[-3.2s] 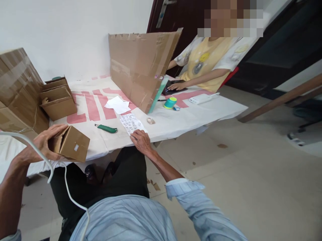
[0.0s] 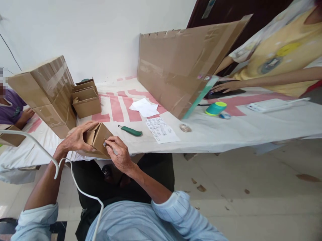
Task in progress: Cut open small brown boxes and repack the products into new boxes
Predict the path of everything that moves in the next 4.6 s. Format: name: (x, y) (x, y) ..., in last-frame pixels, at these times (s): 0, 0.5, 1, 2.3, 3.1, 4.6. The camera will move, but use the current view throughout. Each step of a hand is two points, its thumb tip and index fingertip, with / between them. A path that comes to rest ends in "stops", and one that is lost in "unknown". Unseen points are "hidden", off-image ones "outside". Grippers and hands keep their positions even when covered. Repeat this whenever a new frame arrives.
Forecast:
small brown cardboard box: (97, 141) (96, 141) (94, 144) (115, 141) (102, 150) (95, 145)
green utility knife: (131, 131) (131, 131) (131, 131) hidden (108, 133) (125, 132)
left hand: (96, 150)/(100, 124) (100, 150)/(105, 125) (100, 145)/(99, 121) (103, 163)/(88, 142) (95, 168)/(86, 147) (86, 161)/(78, 137)
right hand: (108, 146)/(102, 142) (111, 145)/(109, 145) (107, 152)/(113, 133) (137, 136)/(135, 133) (119, 127)/(120, 130) (130, 132)/(130, 130)

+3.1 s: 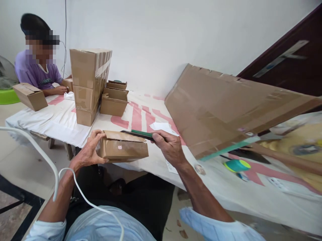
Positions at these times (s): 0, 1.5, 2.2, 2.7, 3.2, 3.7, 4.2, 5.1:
small brown cardboard box: (123, 147) (116, 139) (116, 138) (116, 138) (117, 139) (118, 139) (119, 139) (124, 140)
green utility knife: (141, 135) (145, 141) (146, 147) stops
yellow snack box: hidden hidden (119, 140) (119, 140) (119, 140) (120, 139) (119, 138) (139, 117)
left hand: (107, 160)/(108, 137) (99, 150)/(101, 124) (100, 146)/(100, 122) (101, 147)/(101, 122) (101, 149)/(101, 122) (101, 149)/(103, 123) (101, 150)/(103, 123) (105, 129)/(104, 109)
right hand: (152, 133)/(148, 137) (148, 143)/(147, 142) (134, 154)/(132, 157) (126, 141)/(128, 140) (132, 142)/(131, 141) (127, 137)/(126, 138) (125, 136)/(125, 138) (154, 112)/(147, 106)

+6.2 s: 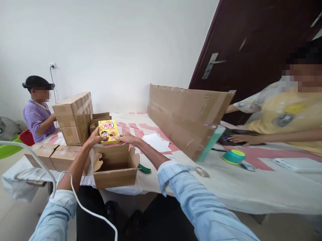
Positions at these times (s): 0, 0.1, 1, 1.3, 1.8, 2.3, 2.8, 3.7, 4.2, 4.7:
small brown cardboard box: (116, 167) (116, 167) (116, 167) (116, 167) (117, 164) (113, 142) (103, 137) (102, 133) (104, 127) (105, 128)
green utility knife: (144, 169) (144, 169) (144, 169) (144, 169) (144, 169) (144, 169) (144, 169) (135, 163) stops
yellow snack box: (109, 132) (109, 133) (114, 134) (113, 136) (109, 137) (113, 127) hidden hidden hidden hidden
left hand: (108, 139)/(104, 128) (108, 141)/(105, 130) (103, 140)/(102, 127) (105, 138)/(107, 129) (103, 138)/(105, 134) (100, 124)/(101, 122) (110, 150)/(111, 149) (110, 146)/(108, 144) (112, 137)/(110, 135) (120, 140)/(119, 132)
right hand: (112, 139)/(117, 141) (112, 141)/(119, 143) (120, 143)/(122, 140) (120, 145)/(119, 142) (127, 150)/(129, 153) (124, 135)/(128, 137) (122, 132)/(121, 134) (135, 168)/(133, 163) (137, 167)/(134, 163) (137, 166)/(135, 164)

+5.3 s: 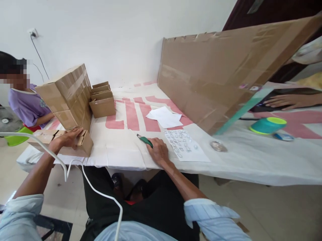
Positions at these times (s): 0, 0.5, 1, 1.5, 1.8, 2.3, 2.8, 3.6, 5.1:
small brown cardboard box: (73, 143) (97, 150) (106, 153) (120, 150) (120, 150) (111, 157) (111, 157) (111, 158) (107, 149)
green utility knife: (145, 141) (155, 149) (155, 149) (154, 148) (153, 147) (153, 146) (121, 139) (101, 145) hidden
left hand: (75, 149)/(84, 131) (107, 156)/(112, 134) (92, 163)/(91, 138) (112, 164)/(97, 141) (113, 167)/(100, 143) (103, 168)/(92, 150) (102, 168)/(93, 152) (102, 169)/(95, 151) (97, 161)/(89, 136)
right hand: (148, 144)/(145, 140) (126, 142)/(126, 135) (126, 147)/(125, 139) (142, 142)/(139, 139) (143, 142)/(140, 140) (157, 152)/(158, 149) (126, 137)/(129, 139) (104, 143)/(109, 144) (123, 153)/(121, 152)

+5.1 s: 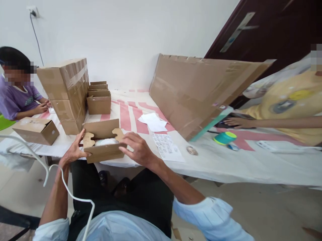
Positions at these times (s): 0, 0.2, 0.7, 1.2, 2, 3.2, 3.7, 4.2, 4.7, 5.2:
small brown cardboard box: (103, 142) (103, 142) (105, 143) (106, 145) (106, 143) (112, 143) stops
pink and white tissue pack: (106, 142) (106, 142) (106, 142) (104, 139) (101, 133) (105, 115) (104, 94) (104, 100) (100, 114) (104, 111)
left hand: (92, 154)/(85, 128) (88, 153)/(85, 129) (94, 154)/(86, 131) (96, 160)/(86, 134) (95, 154)/(86, 129) (101, 112)/(97, 109) (96, 98)/(92, 87) (99, 109)/(94, 94) (99, 121)/(94, 112) (102, 117)/(98, 109)
right hand: (119, 147)/(117, 146) (119, 158)/(119, 159) (111, 142)/(111, 143) unknown

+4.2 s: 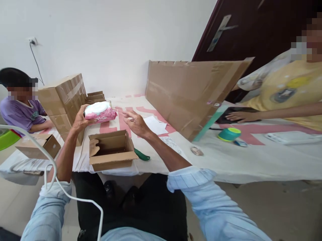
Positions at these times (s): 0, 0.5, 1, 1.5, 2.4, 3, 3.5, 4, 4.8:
small brown cardboard box: (112, 151) (112, 151) (112, 151) (112, 151) (112, 151) (114, 148) (105, 130) (99, 118) (99, 117)
green utility knife: (142, 155) (139, 152) (140, 152) (139, 151) (138, 150) (139, 151) (136, 149) (136, 149) (141, 144)
pink and white tissue pack: (100, 112) (99, 125) (103, 121) (104, 119) (104, 114) (104, 114) (104, 114) hidden hidden
left hand: (97, 120)/(91, 107) (99, 130)/(93, 123) (102, 126)/(98, 118) (102, 124)/(99, 117) (93, 136)/(92, 130) (101, 161)/(95, 142) unknown
right hand: (123, 119)/(119, 113) (137, 155)/(134, 151) (139, 155)/(136, 151) (138, 153)/(137, 149) (138, 153)/(137, 150) (138, 153)/(136, 151) (138, 155)/(137, 150) (139, 154)/(137, 149) (143, 151)/(142, 147)

